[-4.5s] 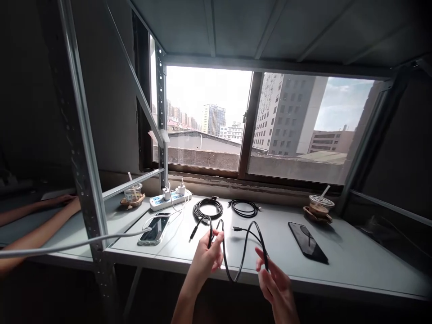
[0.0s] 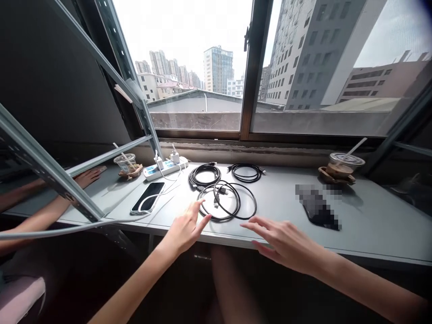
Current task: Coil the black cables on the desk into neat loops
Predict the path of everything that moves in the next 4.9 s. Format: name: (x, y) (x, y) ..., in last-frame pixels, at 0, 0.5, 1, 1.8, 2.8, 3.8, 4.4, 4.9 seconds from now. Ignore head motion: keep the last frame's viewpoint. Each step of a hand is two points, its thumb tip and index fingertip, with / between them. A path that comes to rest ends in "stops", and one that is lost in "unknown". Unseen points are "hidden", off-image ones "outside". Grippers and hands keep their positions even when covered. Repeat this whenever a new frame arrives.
black cable: (227, 201) (231, 205) (231, 141) (251, 118) (237, 148) (246, 147) (249, 159) (254, 139)
left hand: (209, 217)/(205, 207) (213, 210)/(209, 212) (227, 119)/(229, 114) (200, 97)/(183, 94) (251, 117)/(251, 135) (219, 108)/(227, 119) (246, 114)/(246, 129) (240, 117)/(235, 135)
right hand: (259, 245)/(242, 234) (229, 229)/(226, 226) (234, 143)/(230, 150) (295, 103)/(279, 112) (242, 130)/(243, 137) (269, 107)/(257, 125) (255, 133)/(246, 125) (264, 116)/(260, 109)

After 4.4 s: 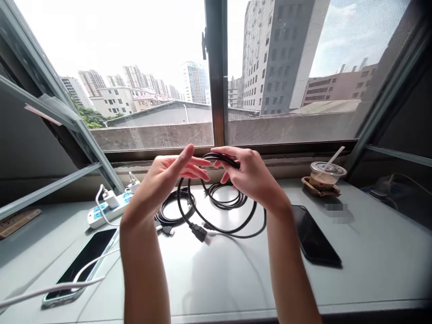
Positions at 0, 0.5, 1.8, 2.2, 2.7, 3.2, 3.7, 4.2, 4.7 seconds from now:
black cable: (221, 196) (217, 174) (207, 172) (237, 175) (237, 150) (217, 156) (207, 160) (206, 167) (217, 168)
left hand: (198, 146)/(207, 163) (196, 145)/(192, 172) (180, 145)/(167, 172) (224, 168)/(220, 187) (232, 167)/(242, 179) (196, 168)/(193, 156) (171, 137)/(178, 158) (178, 139)/(190, 157) (189, 149)/(191, 146)
right hand: (222, 165)/(208, 154) (223, 152)/(213, 142) (215, 160)/(217, 139) (231, 146)/(231, 132) (241, 136)/(242, 124) (233, 138)/(234, 136) (222, 139)/(225, 142) (215, 143)/(218, 143) (227, 142)/(231, 137)

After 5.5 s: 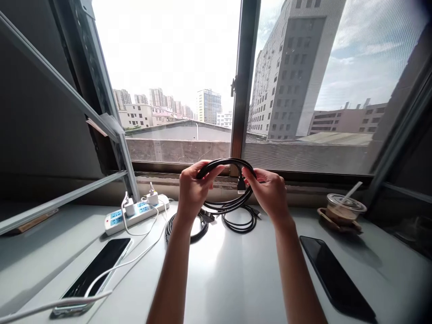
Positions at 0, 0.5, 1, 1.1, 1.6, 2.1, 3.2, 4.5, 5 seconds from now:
black cable: (226, 185) (214, 189) (208, 188) (212, 187) (237, 190) (238, 212) (239, 215) (239, 221) (239, 221)
left hand: (225, 167)/(218, 171) (212, 161)/(205, 183) (213, 163)/(213, 179) (214, 163)/(216, 177) (226, 191)/(229, 200) (231, 212)/(228, 211) (230, 207)/(226, 214) (206, 195)/(203, 200) (211, 219)/(200, 223)
right hand: (242, 169)/(244, 181) (240, 173)/(239, 165) (233, 175)/(232, 155) (235, 173)/(232, 157) (248, 181)/(250, 172) (253, 210)/(245, 203) (247, 207)/(250, 207) (260, 183)/(258, 182) (308, 181)/(303, 180)

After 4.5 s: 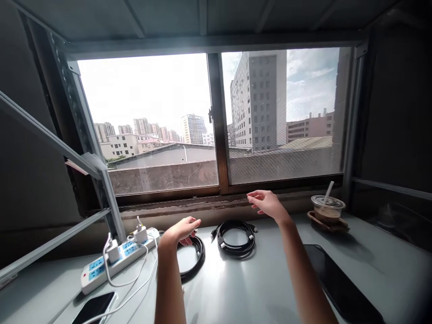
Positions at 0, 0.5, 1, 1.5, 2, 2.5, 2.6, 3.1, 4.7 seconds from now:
black cable: (189, 257) (189, 257) (178, 260) (176, 245) (192, 215) (202, 213) (201, 212) (211, 207) outside
left hand: (199, 220)/(197, 227) (208, 247)/(197, 254) (203, 244)/(198, 250) (169, 214)/(170, 221) (189, 185)/(194, 188) (211, 186)/(207, 187) (208, 185)/(206, 186) (216, 194)/(214, 187) (275, 298)/(286, 312)
right hand: (249, 199)/(247, 198) (289, 189)/(286, 189) (274, 213)/(270, 213) (244, 232)/(242, 225) (207, 253)/(204, 233) (208, 238)/(207, 232) (208, 229)/(209, 229) (229, 197)/(226, 202) outside

